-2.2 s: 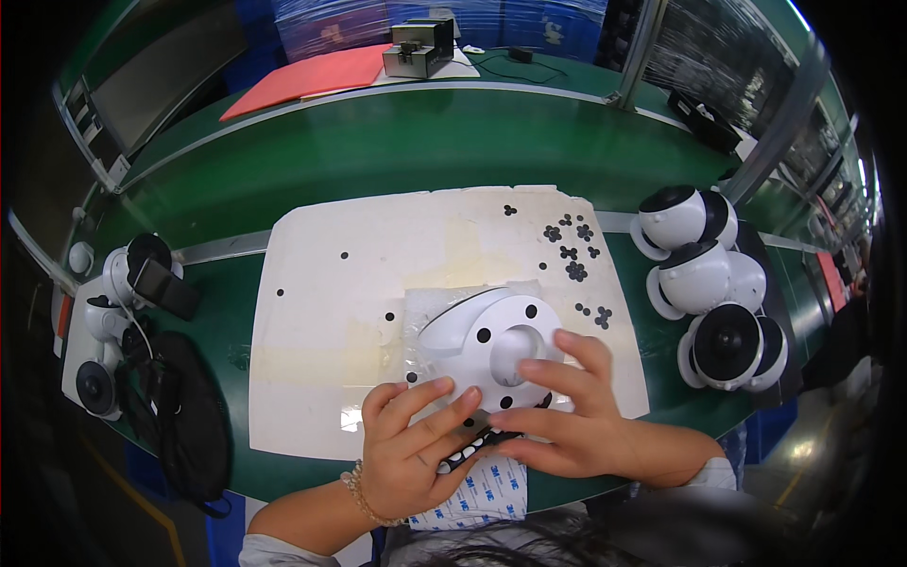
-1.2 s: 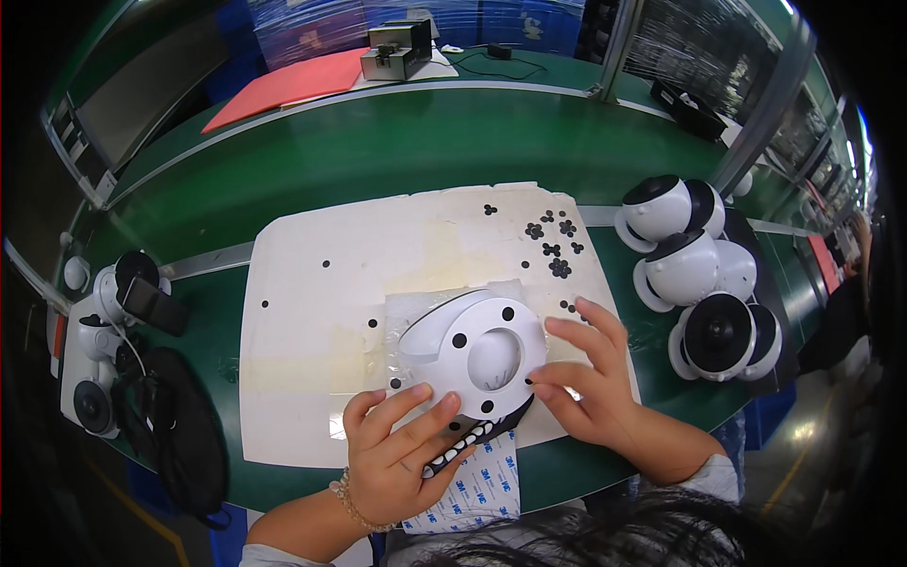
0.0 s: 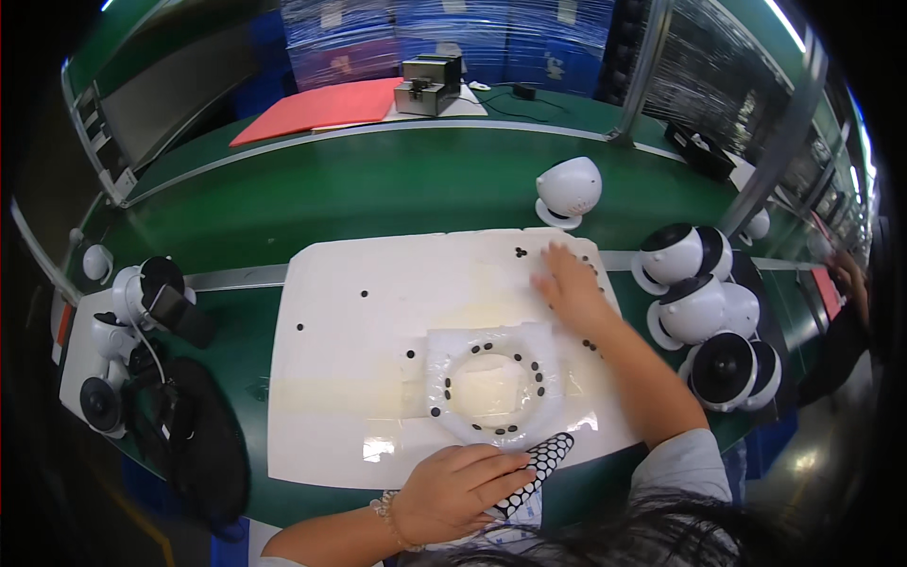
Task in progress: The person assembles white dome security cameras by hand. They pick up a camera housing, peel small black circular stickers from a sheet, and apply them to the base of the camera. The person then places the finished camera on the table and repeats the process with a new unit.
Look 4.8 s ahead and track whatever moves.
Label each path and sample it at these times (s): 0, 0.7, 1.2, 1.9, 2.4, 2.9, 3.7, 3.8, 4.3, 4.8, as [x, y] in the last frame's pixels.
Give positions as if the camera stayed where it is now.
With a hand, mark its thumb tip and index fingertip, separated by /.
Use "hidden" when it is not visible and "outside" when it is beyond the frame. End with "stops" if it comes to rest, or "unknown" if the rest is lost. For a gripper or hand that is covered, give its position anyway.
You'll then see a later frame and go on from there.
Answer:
white dome security camera: [720, 370] [686, 411] [511, 382] [520, 379] [520, 379] [520, 379] [516, 384] [516, 383] [505, 385] [506, 387]
sheet of black round stickers: [533, 472] [539, 494] [509, 466] [498, 450] [490, 446] [498, 443] [502, 462] stops
left hand: [494, 512]/[534, 469] [485, 513]/[540, 506] [485, 484]/[488, 461] [463, 467]/[474, 446] [467, 464]/[470, 445] [470, 461]/[467, 448] [459, 480]/[486, 461] stops
right hand: [548, 282]/[557, 257] [681, 449]/[691, 438] [546, 352]/[553, 300] [570, 440]/[575, 423] [579, 440]/[586, 437] [558, 430]/[583, 411] [566, 353]/[586, 267] [567, 354]/[585, 270] [571, 363]/[584, 320] [529, 374]/[527, 305]

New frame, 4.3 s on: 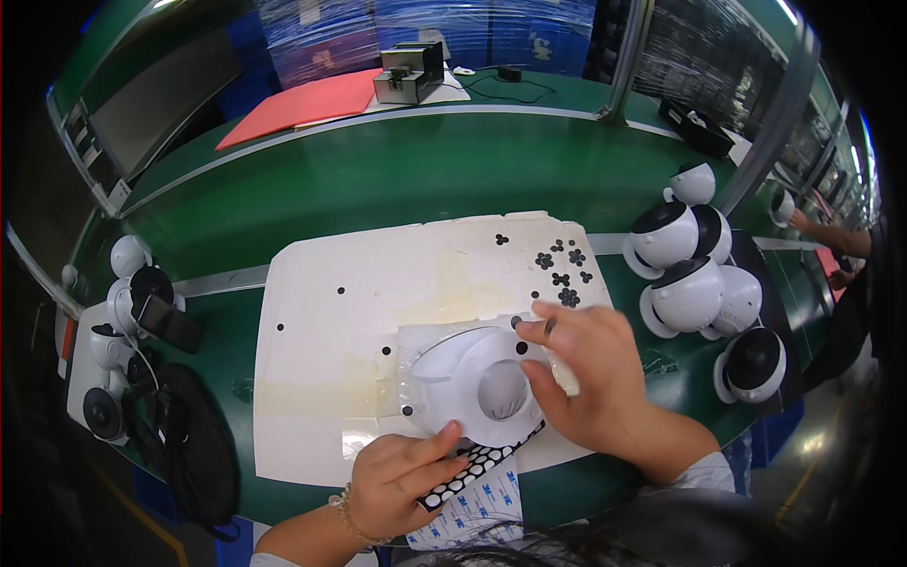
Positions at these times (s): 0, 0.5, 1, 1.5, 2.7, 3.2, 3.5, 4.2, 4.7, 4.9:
white dome security camera: [476, 384] [464, 391] [473, 390] [470, 389] [486, 386] [489, 386] [490, 385] [495, 308] [561, 176] [557, 179]
sheet of black round stickers: [478, 466] [477, 469] [479, 467] [478, 470] [484, 461] [485, 460] [485, 461] [494, 457] [511, 458] [524, 464]
left hand: [443, 483]/[457, 462] [437, 484]/[464, 462] [445, 480]/[464, 462] [459, 480]/[463, 463] [449, 471]/[457, 461] [448, 472]/[458, 459] [448, 473]/[456, 461] [459, 480]/[464, 466] [467, 485]/[492, 462] [489, 488]/[520, 469]
right hand: [543, 361]/[544, 319] [496, 374]/[488, 301] [524, 421]/[520, 411] [508, 437]/[505, 429] [531, 467]/[528, 467] [544, 412]/[543, 405] [542, 418]/[543, 405] [578, 279]/[563, 278] [537, 224]/[544, 212] [375, 263]/[370, 248]

